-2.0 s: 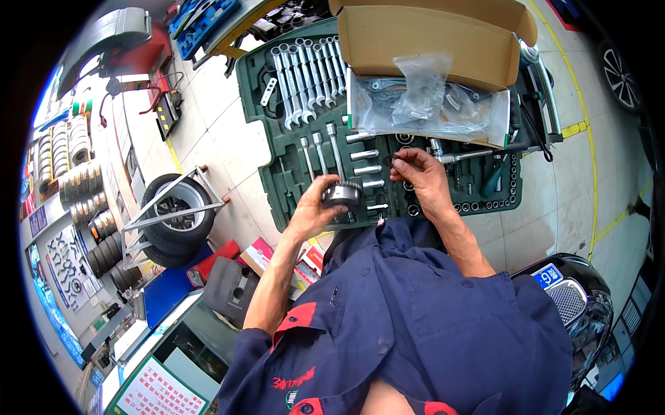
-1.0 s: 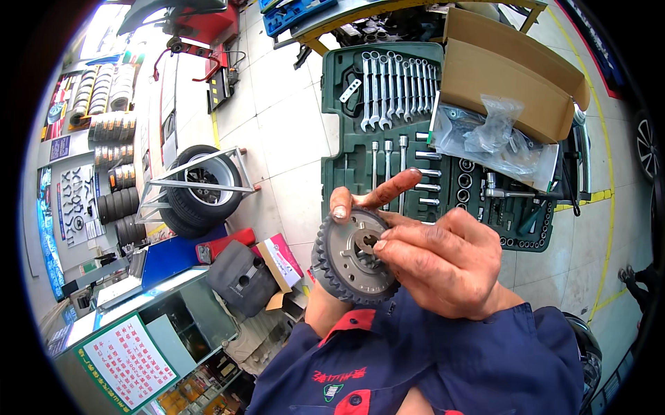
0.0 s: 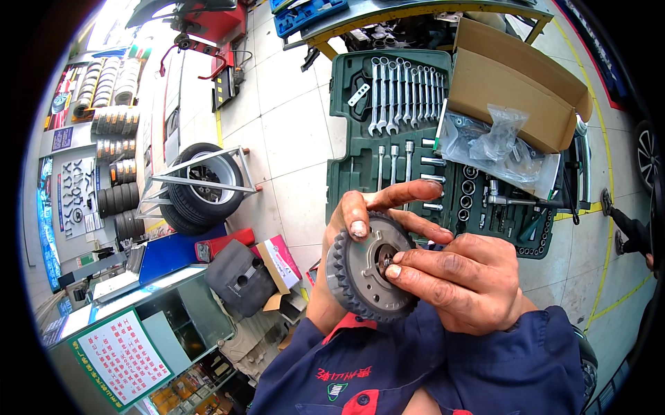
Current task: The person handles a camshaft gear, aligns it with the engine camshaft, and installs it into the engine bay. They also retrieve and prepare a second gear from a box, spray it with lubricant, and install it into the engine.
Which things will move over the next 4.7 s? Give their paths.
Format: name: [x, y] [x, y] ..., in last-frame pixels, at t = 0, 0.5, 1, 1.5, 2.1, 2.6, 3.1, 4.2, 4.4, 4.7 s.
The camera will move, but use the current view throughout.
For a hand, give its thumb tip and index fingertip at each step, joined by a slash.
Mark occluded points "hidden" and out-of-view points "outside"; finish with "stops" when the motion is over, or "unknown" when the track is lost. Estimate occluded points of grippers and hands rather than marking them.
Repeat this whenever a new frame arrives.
toothed metal camshaft gear: [373, 267] [386, 270] [385, 265] [430, 317] [556, 231] [538, 224] [424, 274] [311, 354] [311, 354] [309, 343]
thin dark ring washer: [386, 259] [405, 267] hidden hidden hidden hidden hidden hidden hidden hidden
blue spray can: [578, 131] [578, 131] [578, 131] [578, 131] [578, 131] [565, 120] [601, 166] [348, 385] stops
left hand: [349, 221]/[351, 239] [357, 229]/[363, 239] [372, 221]/[443, 201] [415, 325]/[463, 275] [551, 248]/[549, 190] [539, 249]/[515, 202] [425, 298]/[400, 275] [304, 366]/[305, 354] [302, 364]/[303, 354] [298, 358]/[301, 342]
right hand: [419, 284]/[400, 270] [424, 268]/[411, 258] [412, 296]/[414, 284] [451, 334]/[451, 315] [608, 193]/[603, 183] [554, 126]/[561, 108] [593, 149]/[615, 108] [354, 387]/[327, 387] [348, 387]/[322, 386] [349, 385]/[323, 383]

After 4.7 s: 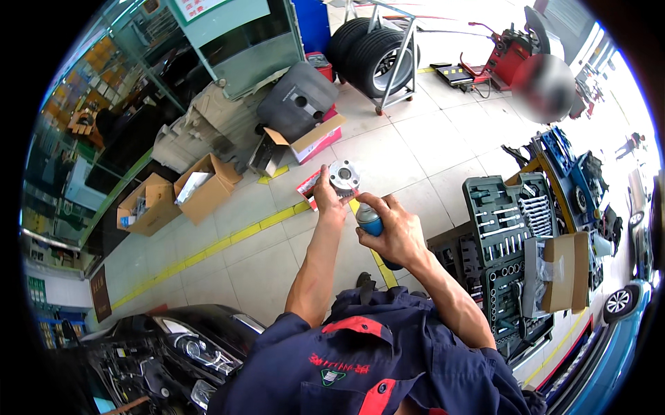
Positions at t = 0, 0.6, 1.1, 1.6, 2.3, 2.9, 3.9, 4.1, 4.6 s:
toothed metal camshaft gear: [344, 176] [370, 176] [371, 178] [372, 182] [391, 186] [447, 198] [482, 240] [494, 251] [504, 257]
blue spray can: [372, 225] [398, 232] [400, 230] [390, 231] [543, 331] [560, 329] [554, 324] stops
white wiping rag: hidden hidden hidden hidden hidden hidden [520, 341] [549, 322] [512, 251]
left hand: [322, 165]/[334, 167] [344, 161]/[364, 165] [343, 162]/[364, 167] [344, 166]/[366, 169] [393, 180]/[394, 179] [449, 191]/[448, 189] [477, 214]/[479, 228] [490, 222]/[491, 238] [499, 224]/[514, 239]
right hand: [365, 233]/[364, 198] [388, 238]/[393, 203] [388, 235]/[396, 199] [382, 237]/[389, 200] [528, 322]/[552, 327] [550, 322]/[562, 330] [530, 344]/[529, 343] [551, 325]/[554, 322] [503, 270]/[515, 242]

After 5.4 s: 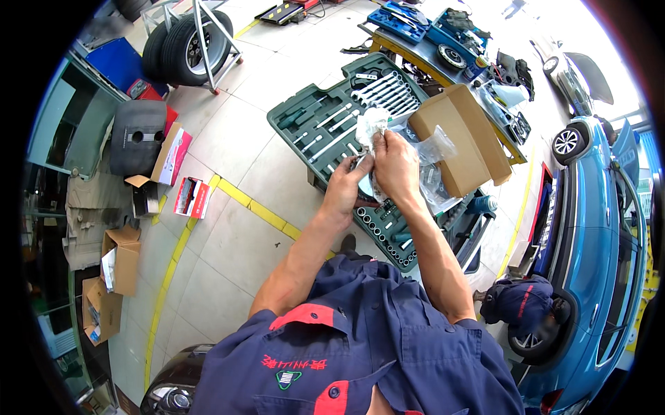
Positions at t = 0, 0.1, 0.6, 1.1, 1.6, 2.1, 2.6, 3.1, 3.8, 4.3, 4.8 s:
toothed metal camshaft gear: [367, 181] [368, 178] [359, 172] [353, 185] outside outside outside outside outside stops
white wiping rag: [373, 131] [374, 124] [433, 213] [468, 173] [468, 173] hidden hidden hidden hidden hidden hidden
left hand: [363, 153]/[373, 159] [367, 157]/[372, 159] [347, 162]/[350, 153] [356, 218]/[341, 179] outside outside outside outside outside outside outside
right hand: [379, 137]/[383, 144] [386, 136]/[390, 140] [464, 172]/[473, 158] [360, 198]/[370, 152] [373, 413]/outside outside outside outside outside stops

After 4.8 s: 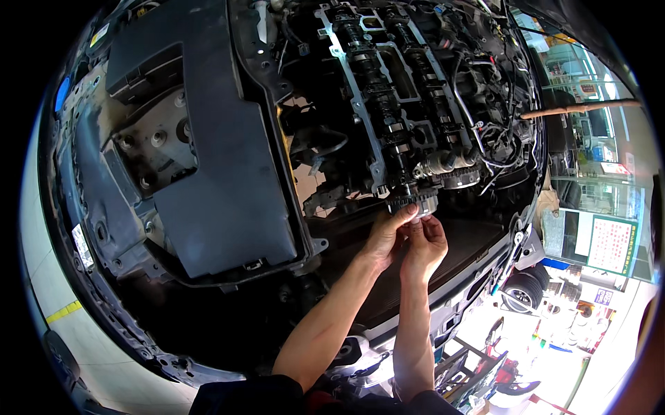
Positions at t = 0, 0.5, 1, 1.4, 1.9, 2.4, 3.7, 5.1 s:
toothed metal camshaft gear: [414, 203] [415, 201] [417, 201] [411, 196] [397, 185] [396, 182] [403, 187] [409, 195]
left hand: [411, 206]/[421, 203] [423, 206]/[425, 202] [414, 202]/[416, 200] [416, 190]/[418, 202] [346, 277]/[339, 266] [345, 294]/[333, 282] [401, 172]/[401, 183] [412, 194]/[411, 197]
right hand: [414, 216]/[417, 213] [418, 215]/[423, 213] [426, 215]/[420, 214] [412, 213]/[421, 206] [407, 200]/[388, 210] [404, 197]/[390, 203] [398, 205]/[408, 199] [403, 211]/[411, 210]

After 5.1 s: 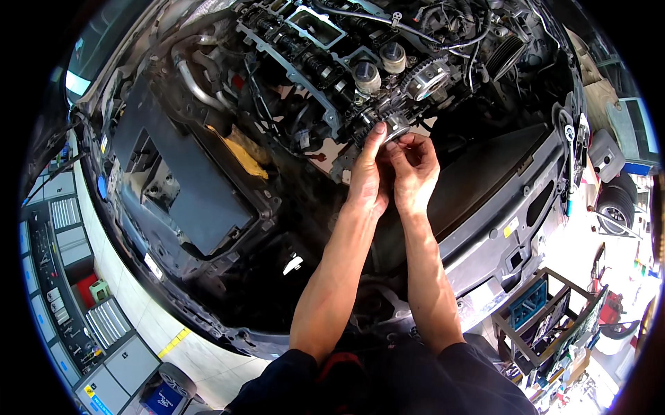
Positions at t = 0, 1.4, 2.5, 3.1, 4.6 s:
left hand: [376, 125]/[394, 127] [398, 143]/[397, 135] [382, 126]/[401, 130] [387, 125]/[397, 126] [407, 133]/[405, 131]
right hand: [390, 145]/[401, 141] [399, 157]/[403, 149] [400, 140]/[402, 140] [391, 139]/[413, 110] [385, 153]/[416, 101]

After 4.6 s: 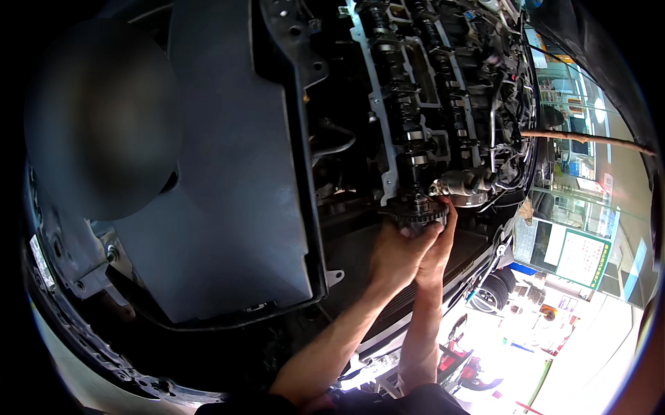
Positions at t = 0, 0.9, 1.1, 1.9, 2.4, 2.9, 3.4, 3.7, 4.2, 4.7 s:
left hand: [434, 226]/[419, 215] [439, 225]/[429, 211] [436, 223]/[431, 211] [439, 213]/[418, 200] [410, 209]/[405, 214] [367, 306]/[368, 280] [359, 160]/[342, 133] [363, 154]/[341, 134] [347, 144]/[319, 129] [353, 148]/[328, 132]
right hand: [397, 229]/[441, 196] [403, 227]/[445, 193] [396, 226]/[444, 193] [398, 213]/[423, 192] [407, 220]/[416, 214] [402, 208]/[396, 208] [393, 206]/[387, 209] [402, 198]/[383, 215] [403, 195]/[381, 218] [410, 209]/[387, 211]

